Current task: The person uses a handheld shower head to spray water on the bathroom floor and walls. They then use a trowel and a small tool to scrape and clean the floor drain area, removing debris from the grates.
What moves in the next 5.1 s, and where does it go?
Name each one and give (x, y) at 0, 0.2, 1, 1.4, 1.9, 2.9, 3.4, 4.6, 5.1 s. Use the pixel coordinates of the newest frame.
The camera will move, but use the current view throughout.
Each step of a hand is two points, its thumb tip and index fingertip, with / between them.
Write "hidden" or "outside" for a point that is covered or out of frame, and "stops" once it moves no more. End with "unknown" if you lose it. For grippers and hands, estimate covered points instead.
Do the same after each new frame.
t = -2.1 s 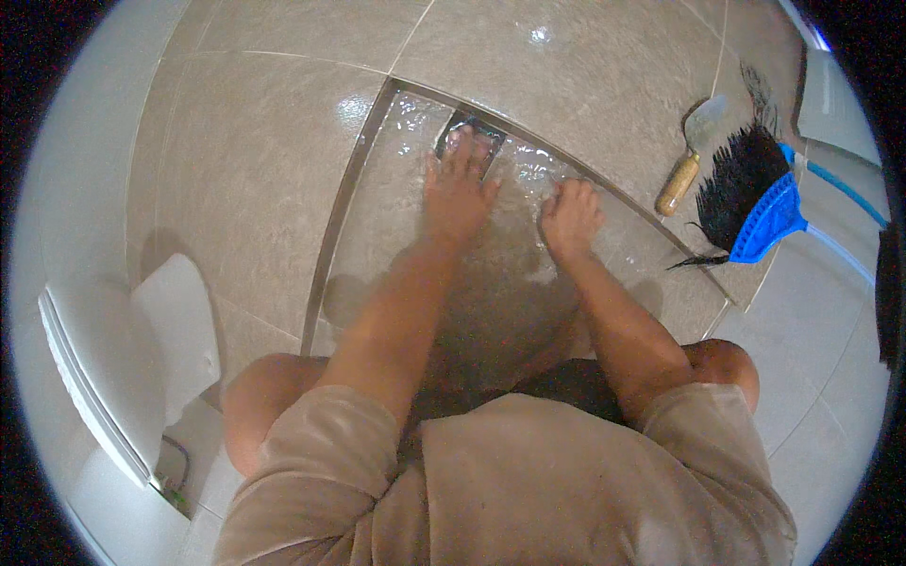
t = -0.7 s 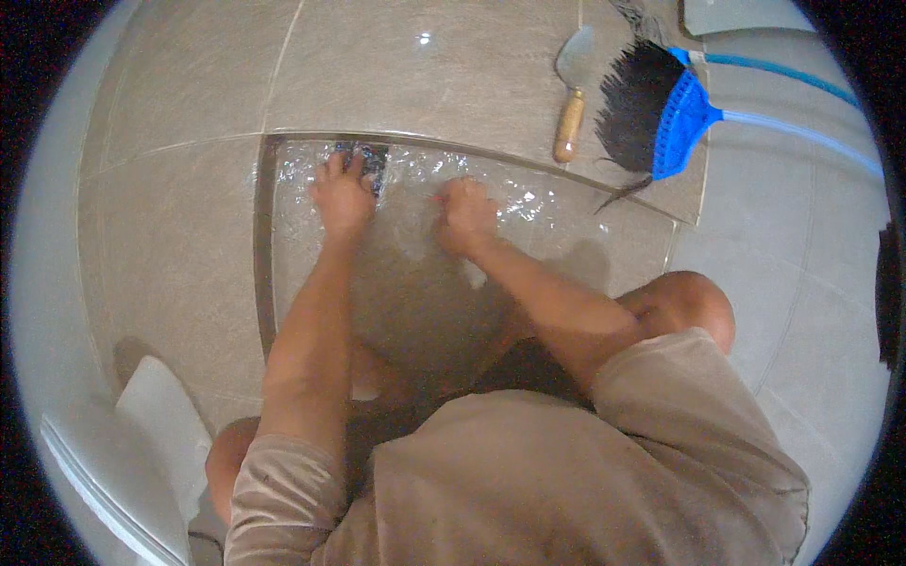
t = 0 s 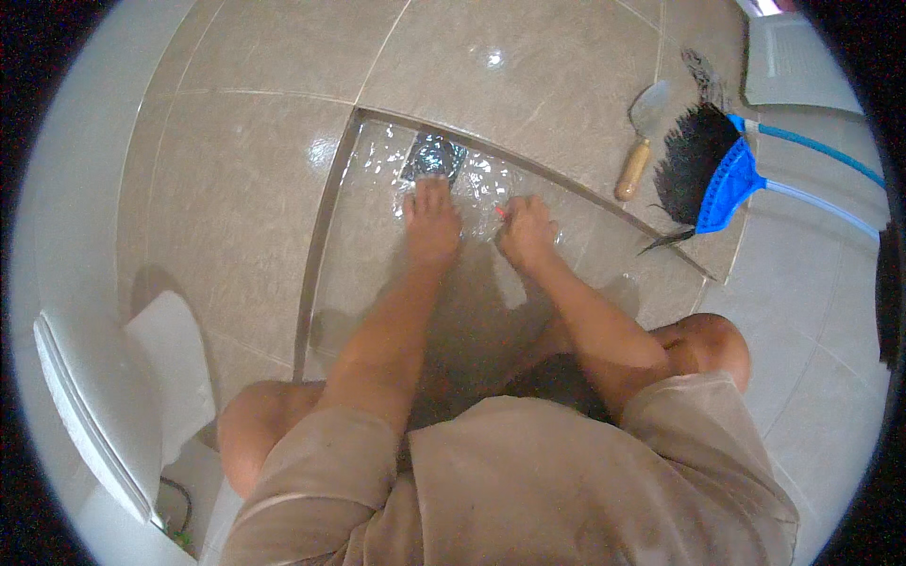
trowel with wooden handle: (643, 136) (643, 136) (572, 105) (488, 166) (489, 155) (476, 134) (467, 153) (598, 128) (600, 129)
left hand: (453, 212)/(440, 179) (453, 212)/(439, 181) (418, 172)/(382, 143) (423, 180)/(383, 144) (424, 179)/(382, 144) (422, 175)/(380, 141) (419, 174)/(382, 140) (437, 177)/(386, 146) (452, 177)/(437, 151)
right hand: (508, 222)/(514, 210) (534, 183)/(548, 168) (544, 127)/(544, 123) (458, 176)/(460, 165) (457, 172)/(458, 164) (446, 157)/(443, 149) (445, 172)/(443, 161) (587, 140)/(605, 146) (586, 139)/(605, 141)

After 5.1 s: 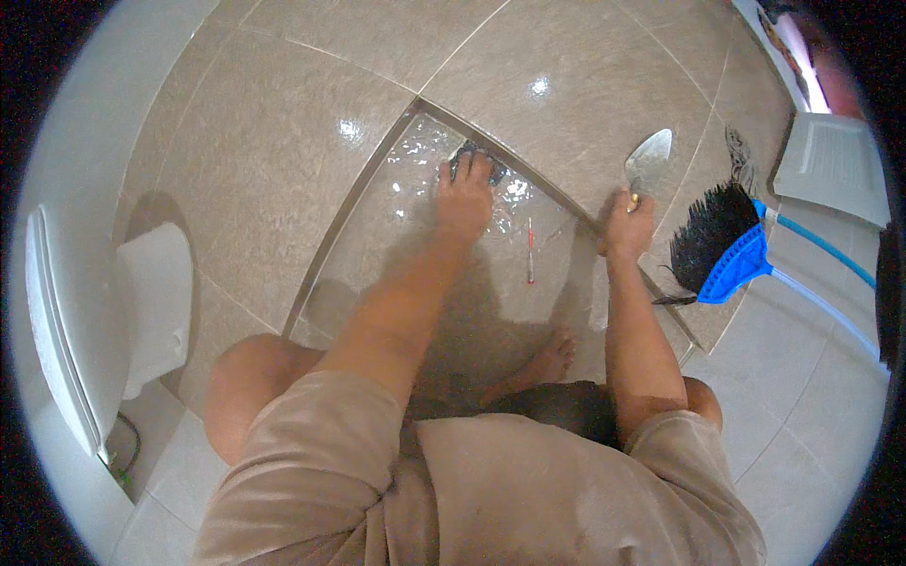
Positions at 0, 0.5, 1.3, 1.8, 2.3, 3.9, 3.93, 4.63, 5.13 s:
trowel with wooden handle: (637, 184) (637, 184) (638, 190) (637, 192) (641, 191) (512, 229) (512, 228) (519, 194) (520, 184)
left hand: (492, 190)/(485, 162) (492, 194)/(481, 159) (463, 187)/(467, 155) (483, 207)/(485, 181) (470, 183)/(467, 154) (469, 192)/(462, 150) (469, 191)/(461, 150) (480, 188)/(482, 158) (474, 184)/(467, 154)
right hand: (623, 190)/(638, 195) (624, 190)/(637, 199) (626, 190)/(643, 196) (527, 234)/(547, 223) (620, 206)/(645, 204) (520, 270)/(527, 255) (519, 267)/(526, 252) (519, 228)/(532, 226) (524, 208)/(537, 211)

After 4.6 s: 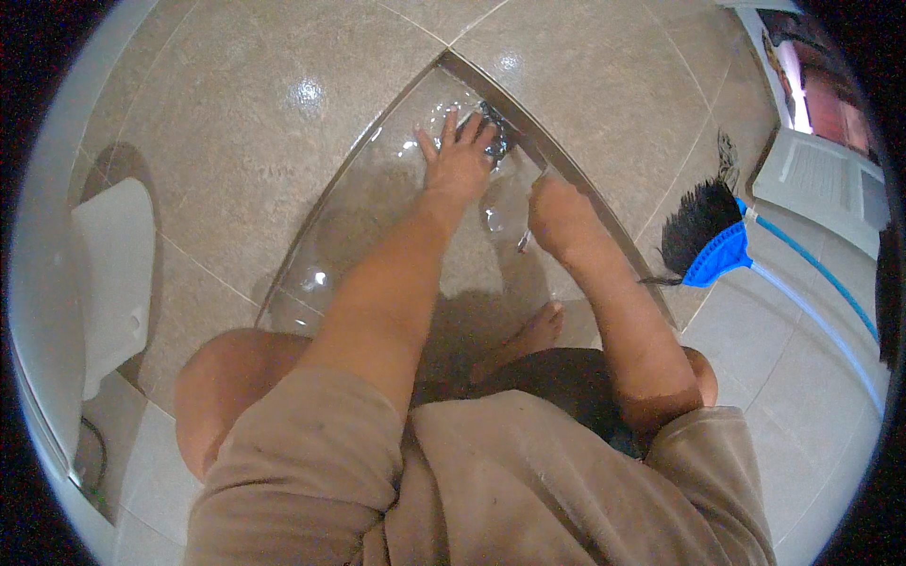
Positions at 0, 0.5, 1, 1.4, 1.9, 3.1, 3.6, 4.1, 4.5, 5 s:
trowel with wooden handle: (539, 170) (543, 160) (560, 144) (562, 145) (560, 194) (560, 163) (555, 176) (526, 215) (598, 181) (647, 159)
left hand: (486, 158)/(490, 128) (481, 154)/(476, 122) (471, 152)/(469, 118) (462, 144)/(468, 118) (472, 155)/(471, 120) (471, 156)/(470, 119) (479, 168)/(468, 120) (471, 168)/(463, 122) (482, 163)/(465, 125) (460, 125)/(458, 118)
right hand: (535, 203)/(546, 202) (544, 184)/(553, 188) (568, 158)/(569, 165) (572, 158)/(573, 165) (565, 221)/(568, 207) (562, 175)/(582, 196) (549, 196)/(551, 203) (525, 240)/(531, 239) (572, 201)/(587, 200) (623, 169)/(631, 175)

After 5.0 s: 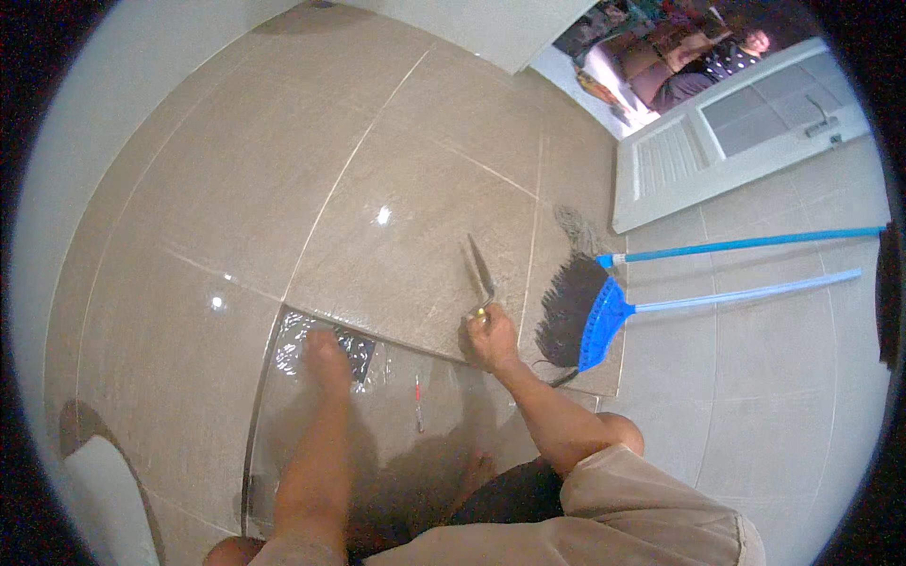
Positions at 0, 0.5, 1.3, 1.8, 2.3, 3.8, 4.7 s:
small red screwdriver: (419, 400) (419, 400) (419, 400) (411, 390) (359, 355) hidden hidden
left hand: (331, 341)/(328, 336) (333, 335)/(328, 335) (352, 362)/(345, 338) (358, 369)/(341, 346) (354, 379)/(338, 354) (359, 378)/(341, 359) (360, 368)/(338, 343)
right hand: (472, 317)/(483, 315) (474, 317)/(485, 307) (460, 339)/(471, 322) (416, 400)/(420, 391) (361, 355)/(356, 349) (328, 350)/(327, 341) (394, 363)/(392, 359)

